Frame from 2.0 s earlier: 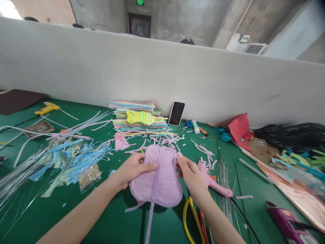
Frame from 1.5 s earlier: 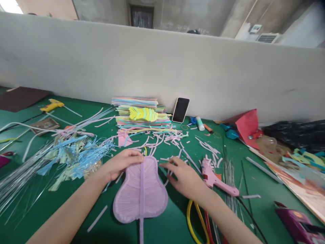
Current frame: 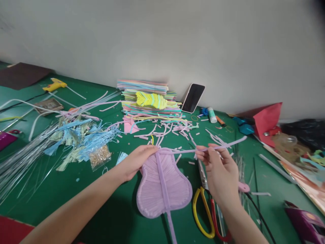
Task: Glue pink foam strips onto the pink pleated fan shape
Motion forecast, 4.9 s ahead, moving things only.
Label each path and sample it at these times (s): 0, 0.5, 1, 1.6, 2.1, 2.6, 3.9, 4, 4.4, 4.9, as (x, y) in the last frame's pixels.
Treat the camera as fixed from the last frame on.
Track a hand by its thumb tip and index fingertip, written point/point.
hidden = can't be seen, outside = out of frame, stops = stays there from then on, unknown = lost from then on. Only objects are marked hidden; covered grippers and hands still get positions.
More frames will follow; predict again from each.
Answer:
pink pleated fan with handle: (163, 184) (164, 183) (166, 182) (166, 186) (166, 191) (165, 189) (164, 195) stops
long pink fuzzy strip: (202, 149) (188, 146) (184, 159) (180, 161) (169, 156) (169, 157) (186, 177) (185, 178) (189, 177) (190, 175)
left hand: (159, 148)/(160, 153) (161, 150)/(159, 159) (163, 150)/(163, 159) (164, 154)/(162, 164) (166, 156)/(165, 163) unknown
right hand: (209, 147)/(210, 147) (201, 151)/(202, 152) (177, 153)/(177, 156) (175, 154)/(178, 162) (174, 160)/(175, 169) (174, 172)/(171, 161) (193, 186)/(179, 181) (192, 185)/(179, 183) (190, 183)/(179, 180) (193, 178)/(194, 179)

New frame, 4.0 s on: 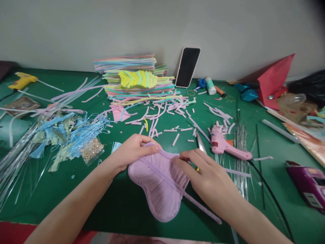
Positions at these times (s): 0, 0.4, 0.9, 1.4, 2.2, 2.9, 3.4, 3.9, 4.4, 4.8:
pink pleated fan with handle: (161, 180) (161, 180) (163, 179) (162, 181) (163, 190) (165, 186) (163, 189) (164, 187) (163, 188) (164, 181)
long pink fuzzy strip: (182, 158) (186, 157) (186, 154) (177, 153) (170, 158) (171, 152) (169, 153) (169, 150) (167, 152) (165, 148)
left hand: (162, 148)/(162, 152) (163, 152)/(162, 153) (164, 152)/(161, 153) (156, 160)/(166, 159) (169, 161)/(164, 168) (168, 157)/(167, 161) (169, 154)/(164, 164) (167, 151)/(165, 157) (168, 152)/(164, 158) (165, 149)/(161, 153)
right hand: (189, 165)/(176, 163) (187, 163)/(176, 161) (191, 156)/(192, 157) (185, 155)/(186, 157) (179, 159)/(177, 159) (186, 167)/(178, 158) (189, 168)/(174, 156) (192, 169)/(180, 159) (186, 169)/(174, 160) (196, 172)/(186, 163)

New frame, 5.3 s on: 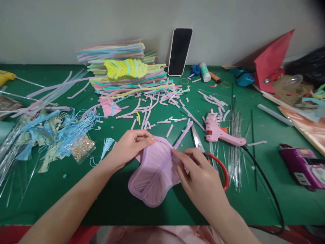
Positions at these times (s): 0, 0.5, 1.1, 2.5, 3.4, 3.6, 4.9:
pink pleated fan with handle: (156, 172) (155, 168) (155, 175) (142, 163) (134, 186) (135, 188) (139, 182)
long pink fuzzy strip: (158, 139) (156, 135) (165, 139) (179, 137) stops
left hand: (157, 141)/(155, 145) (154, 155)/(159, 137) (152, 156)/(155, 141) (142, 144)/(142, 140) (151, 162)/(152, 161) (151, 164)/(153, 162) (152, 159)/(154, 158)
right hand: (182, 162)/(173, 152) (180, 160)/(173, 149) (156, 146)/(158, 141) (163, 143)/(164, 142) (158, 155)/(154, 155) (158, 156)/(155, 156) (161, 153)/(162, 154)

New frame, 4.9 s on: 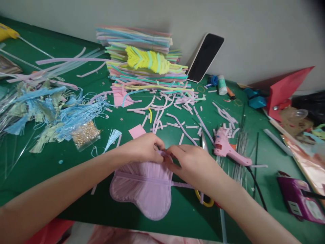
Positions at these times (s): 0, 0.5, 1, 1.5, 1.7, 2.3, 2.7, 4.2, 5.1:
pink pleated fan with handle: (143, 184) (143, 183) (143, 182) (141, 179) (141, 178) (141, 175) (143, 175) (141, 176) (148, 179)
long pink fuzzy strip: (195, 144) (195, 144) (195, 144) (195, 144) (195, 144) (195, 144) (195, 144) (195, 144) (199, 157)
scissors with red and yellow handles: (207, 169) (207, 169) (207, 169) (207, 169) (219, 171) (294, 191) (244, 168) (220, 145) (231, 163)
left hand: (160, 161)/(163, 160) (160, 162)/(163, 161) (162, 163)/(163, 159) (165, 154)/(162, 155) (164, 152)/(160, 154) (154, 156)/(164, 146) (158, 154)/(163, 149) (160, 148)/(162, 150) (131, 172)/(118, 174)
right hand: (170, 157)/(171, 158) (172, 156)/(171, 159) (181, 155)/(182, 148) (219, 181)/(222, 175) (214, 177)/(212, 166) (245, 183)/(251, 173) (219, 171)/(234, 151) (222, 151)/(226, 146) (183, 126)/(184, 122)

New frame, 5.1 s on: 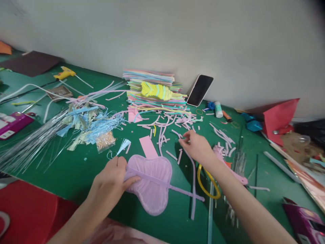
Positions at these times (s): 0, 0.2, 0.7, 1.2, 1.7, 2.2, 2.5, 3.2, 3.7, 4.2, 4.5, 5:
pink pleated fan with handle: (149, 182) (151, 173) (154, 147) (171, 136) (191, 136) (196, 139) (199, 139) (199, 142) (199, 140) (199, 142) (201, 139) (198, 138)
long pink fuzzy strip: (193, 167) (196, 175) (242, 172) (245, 158) (242, 103) (243, 96) (250, 95) (244, 98) (252, 99) (261, 151) (270, 149) (232, 110)
left hand: (136, 173)/(125, 173) (137, 163)/(129, 160) (163, 118)/(160, 124) (189, 111)/(184, 113) (208, 105)/(201, 103) (205, 99)/(201, 105) (215, 99)/(210, 107) (211, 98)/(202, 113) (213, 105)/(203, 112) (209, 107)/(200, 114) (212, 101)/(201, 110) (201, 107)/(199, 107)
right hand: (182, 140)/(183, 137) (183, 148)/(179, 143) (205, 130)/(201, 134) (205, 119)/(201, 129) (223, 119)/(214, 128) (230, 111)/(222, 114) (228, 111)/(224, 113) (228, 112)/(221, 109) (224, 110)/(225, 114) (221, 111)/(222, 116) (223, 107)/(222, 115) (214, 118)/(209, 117)

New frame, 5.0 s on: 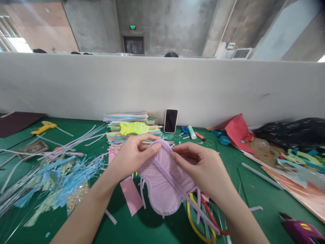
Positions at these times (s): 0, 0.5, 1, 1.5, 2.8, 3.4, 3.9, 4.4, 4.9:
pink pleated fan with handle: (165, 177) (161, 175) (148, 200) (146, 243) outside outside (155, 242) outside outside
long pink fuzzy strip: (172, 152) (170, 152) (179, 206) (179, 237) (166, 211) (160, 208) (165, 210) (161, 207) (163, 207)
left hand: (160, 148)/(161, 146) (159, 140)/(159, 147) (151, 164)/(149, 170) (139, 213)/(142, 192) outside/(157, 212) outside/(156, 216) outside/(154, 214) outside/(155, 213) outside/(157, 211)
right hand: (173, 154)/(170, 154) (174, 156)/(170, 152) (160, 178)/(157, 178) (149, 208)/(147, 207) (169, 213)/(170, 215) (163, 208)/(167, 213) (167, 205)/(166, 202) (167, 217)/(163, 212) (170, 224)/(165, 212)

